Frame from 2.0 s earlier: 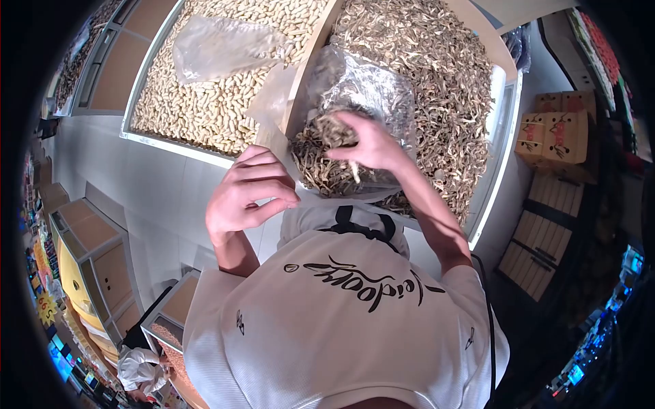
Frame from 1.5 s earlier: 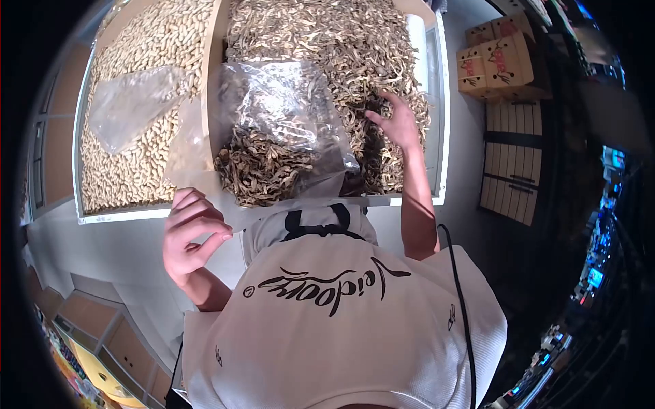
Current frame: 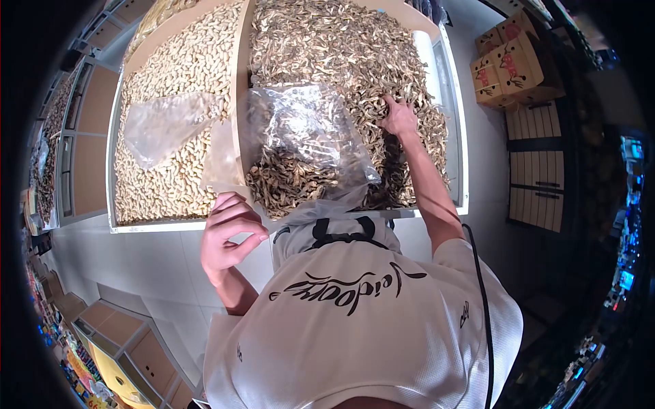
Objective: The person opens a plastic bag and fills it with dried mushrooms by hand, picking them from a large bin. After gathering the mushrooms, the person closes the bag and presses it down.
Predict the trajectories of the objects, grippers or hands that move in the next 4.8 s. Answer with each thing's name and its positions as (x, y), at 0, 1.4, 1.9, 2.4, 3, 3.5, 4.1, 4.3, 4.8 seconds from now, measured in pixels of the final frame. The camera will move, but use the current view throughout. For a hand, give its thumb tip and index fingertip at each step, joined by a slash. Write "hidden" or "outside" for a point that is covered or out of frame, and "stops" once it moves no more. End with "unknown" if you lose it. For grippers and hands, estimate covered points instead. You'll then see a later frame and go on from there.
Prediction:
clear plastic bag: (299, 158) (293, 150) (305, 148) (312, 148) (307, 150) (295, 155) (266, 162) (263, 162) (299, 154)
handful of dried mushrooms: hidden hidden hidden hidden (431, 120) (426, 110) (295, 154) (288, 171) hidden
left hand: (267, 238)/(262, 233) (263, 236)/(258, 230) (271, 226)/(268, 221) (279, 227)/(277, 221) (278, 229)/(276, 223) (279, 235)/(274, 228) (268, 244)/(264, 238) (264, 245)/(260, 239) (269, 243)/(265, 234)
right hand: (379, 124)/(385, 98) (363, 117)/(371, 92) (400, 123)/(419, 109) (407, 118)/(430, 109) (412, 134)/(431, 116) (418, 121)/(432, 106) (298, 176)/(286, 141) (301, 186)/(283, 153) (365, 133)/(353, 123)

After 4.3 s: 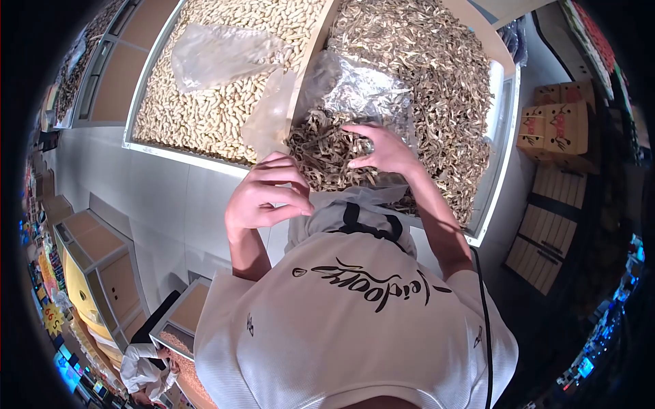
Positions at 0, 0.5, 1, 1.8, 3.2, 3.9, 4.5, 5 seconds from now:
clear plastic bag: (340, 131) (375, 138) (379, 140) hidden (344, 130) (347, 131) (382, 146) (386, 148)
handful of dried mushrooms: hidden hidden hidden (452, 171) (330, 147) hidden hidden hidden
left hand: (308, 217)/(307, 209) (313, 216)/(313, 205) (319, 215)/(322, 206) unknown
right hand: (351, 166)/(344, 127) (427, 139)/(419, 125) (430, 173)/(461, 158) (440, 176)/(459, 164) (333, 171)/(323, 128) (368, 138)/(374, 119) (453, 180)/(477, 184) (406, 173)/(439, 153)

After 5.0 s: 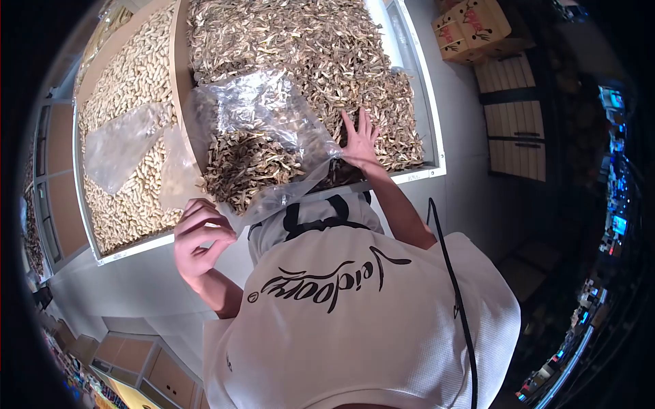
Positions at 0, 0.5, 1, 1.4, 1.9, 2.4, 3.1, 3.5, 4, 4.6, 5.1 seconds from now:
clear plastic bag: (256, 149) (251, 147) (251, 146) (251, 148) (250, 150) (218, 159) (207, 161) (205, 165) (203, 168) (207, 169) (234, 158)
handful of dried mushrooms: hidden hidden hidden hidden (372, 101) (322, 78) (226, 182) hidden hidden hidden hidden
right hand: (326, 147)/(348, 109) (342, 129)/(363, 99) (343, 141)/(355, 109) (347, 136)/(357, 109) (361, 112)/(375, 94) (312, 94)/(313, 69) (243, 191)/(220, 174) (259, 206)/(243, 201) (255, 195)/(239, 177) (266, 215)/(259, 210) (294, 103)/(295, 84)

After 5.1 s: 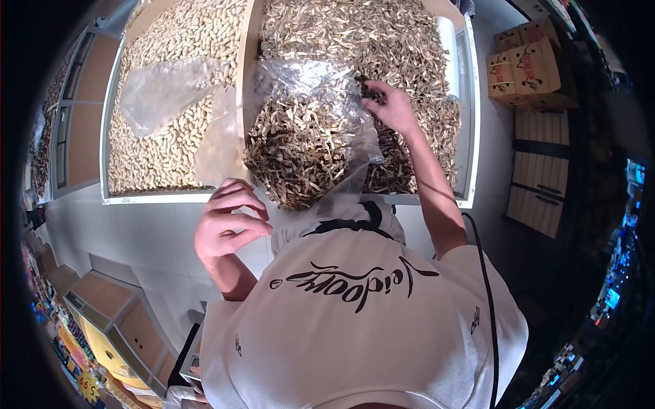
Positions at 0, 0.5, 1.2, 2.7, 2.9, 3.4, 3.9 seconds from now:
clear plastic bag: (303, 140) (307, 131) (304, 126) (282, 137) (279, 137) (286, 129) (307, 118)
handful of dried mushrooms: hidden hidden hidden (287, 124) (291, 147) hidden hidden
right hand: (360, 103)/(364, 85) (338, 56)/(357, 28) (329, 64)/(338, 33) (293, 140)/(291, 108) (291, 155)/(289, 132) (338, 64)/(348, 47) (405, 55)/(435, 53)

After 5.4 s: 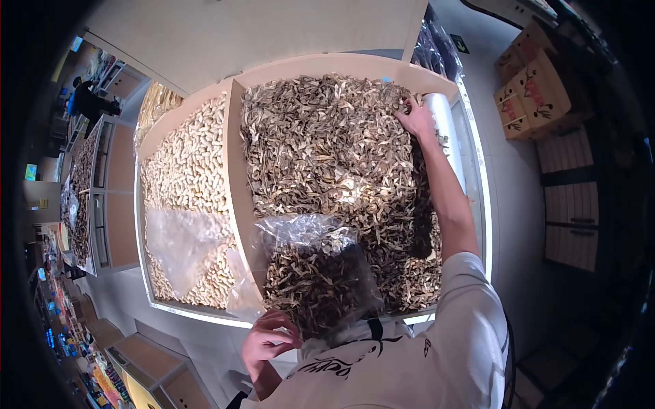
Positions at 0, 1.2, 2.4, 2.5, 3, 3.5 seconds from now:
clear plastic bag: (309, 281) (313, 317) (283, 342) (283, 344) (273, 347) (269, 346)
handful of dried mushrooms: hidden hidden (417, 212) (386, 237) (285, 326) hidden
left hand: (300, 350)/(299, 344) (303, 375)/(302, 372) (292, 394)/(290, 392) (291, 395)/(288, 393) (281, 397)/(277, 395) (277, 395)/(272, 393)
right hand: (393, 113)/(407, 102) (417, 195)/(435, 174) (406, 228)/(410, 197) (382, 254)/(377, 222) (291, 333)/(272, 319) (301, 283)/(292, 258)

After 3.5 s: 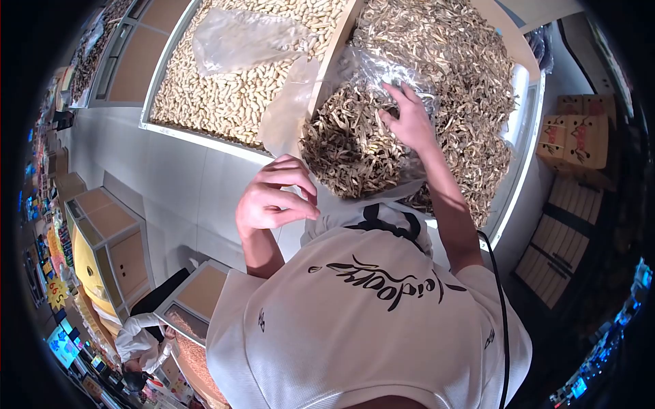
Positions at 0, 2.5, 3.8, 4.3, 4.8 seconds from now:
clear plastic bag: (362, 129) (397, 136) (370, 132) stops
handful of dried mushrooms: hidden hidden (396, 108) (364, 116) hidden
left hand: (316, 221)/(315, 213) (332, 222)/(334, 211) (324, 222)/(326, 216) (320, 222)/(319, 215) (321, 225)/(320, 219)
right hand: (382, 113)/(387, 85) (439, 115)/(456, 103) (383, 119)/(392, 95) (352, 126)/(357, 103) (347, 117)/(356, 91)

